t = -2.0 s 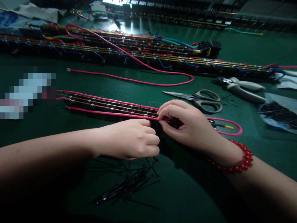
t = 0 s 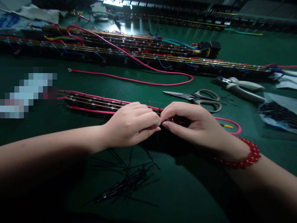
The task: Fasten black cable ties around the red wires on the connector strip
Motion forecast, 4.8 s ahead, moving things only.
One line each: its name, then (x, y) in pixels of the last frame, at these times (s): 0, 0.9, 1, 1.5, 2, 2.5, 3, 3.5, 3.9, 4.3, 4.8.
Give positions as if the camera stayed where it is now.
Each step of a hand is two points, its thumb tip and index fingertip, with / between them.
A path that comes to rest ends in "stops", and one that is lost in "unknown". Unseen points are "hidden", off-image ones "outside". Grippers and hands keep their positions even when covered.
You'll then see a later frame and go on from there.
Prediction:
black connector strip with red wires: (142, 115) (143, 114) (143, 114) (149, 113) (154, 121) stops
black cable tie: (161, 125) (174, 105) (173, 106) (177, 107) (180, 110) (171, 109) (172, 107) (170, 108) (168, 111) (167, 112) (166, 113)
left hand: (159, 127)/(153, 129) (142, 116)/(151, 110) (143, 116)/(151, 110) (151, 115)/(146, 102) (154, 124)/(149, 116) (154, 124)/(150, 114) stops
right hand: (163, 124)/(160, 125) (170, 105)/(173, 104) (170, 106)/(173, 105) (176, 106)/(178, 104) (178, 105)/(182, 104) (169, 105)/(172, 105) (170, 102)/(174, 103) (170, 105)/(171, 105) (167, 107)/(169, 109) (166, 108)/(167, 110) (166, 109)/(166, 112)

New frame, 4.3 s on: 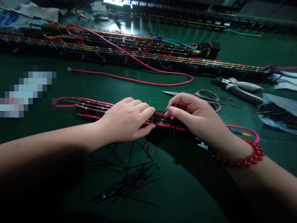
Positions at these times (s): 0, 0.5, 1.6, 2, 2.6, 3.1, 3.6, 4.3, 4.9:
black cable tie: (167, 111) (166, 113) (165, 113) (165, 113) (163, 115) (161, 116) (158, 116) (157, 117) (158, 115)
right hand: (166, 108)/(167, 110) (165, 109)/(166, 111) (165, 110)/(165, 112) (165, 110)/(165, 112) (162, 114)/(162, 115) (161, 114)/(160, 116) (161, 116)/(157, 117) (161, 116)/(155, 117) (161, 114)/(156, 114)

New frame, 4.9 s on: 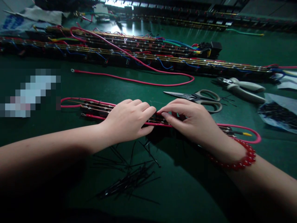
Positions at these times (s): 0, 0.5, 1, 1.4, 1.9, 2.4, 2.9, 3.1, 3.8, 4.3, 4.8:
left hand: (150, 123)/(151, 112) (156, 126)/(152, 112) (157, 125)/(154, 112) (158, 125)/(157, 125) (159, 125)/(156, 125) (160, 125)/(156, 125) (159, 127)/(156, 126) (158, 127)/(156, 125) (156, 130)/(157, 125) (157, 130)/(158, 125) (157, 127)/(158, 126)

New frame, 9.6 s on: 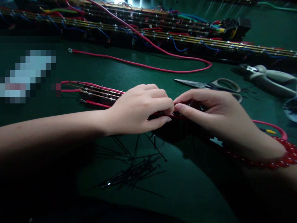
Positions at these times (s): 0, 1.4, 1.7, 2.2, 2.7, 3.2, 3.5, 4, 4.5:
left hand: (167, 116)/(167, 115) (165, 117)/(168, 113) (165, 117)/(169, 113) (163, 114)/(169, 112) (164, 111)/(166, 113) (158, 111)/(171, 113) (163, 115)/(162, 119) (156, 120)/(160, 121) (155, 119)/(159, 121)

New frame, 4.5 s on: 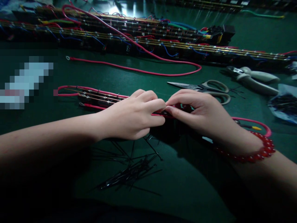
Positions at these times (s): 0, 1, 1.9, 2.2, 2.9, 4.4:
left hand: (150, 120)/(154, 122) (163, 115)/(158, 115) (161, 115)/(155, 117) (162, 114)/(156, 115) (163, 114)/(158, 114) (160, 111)/(158, 111)

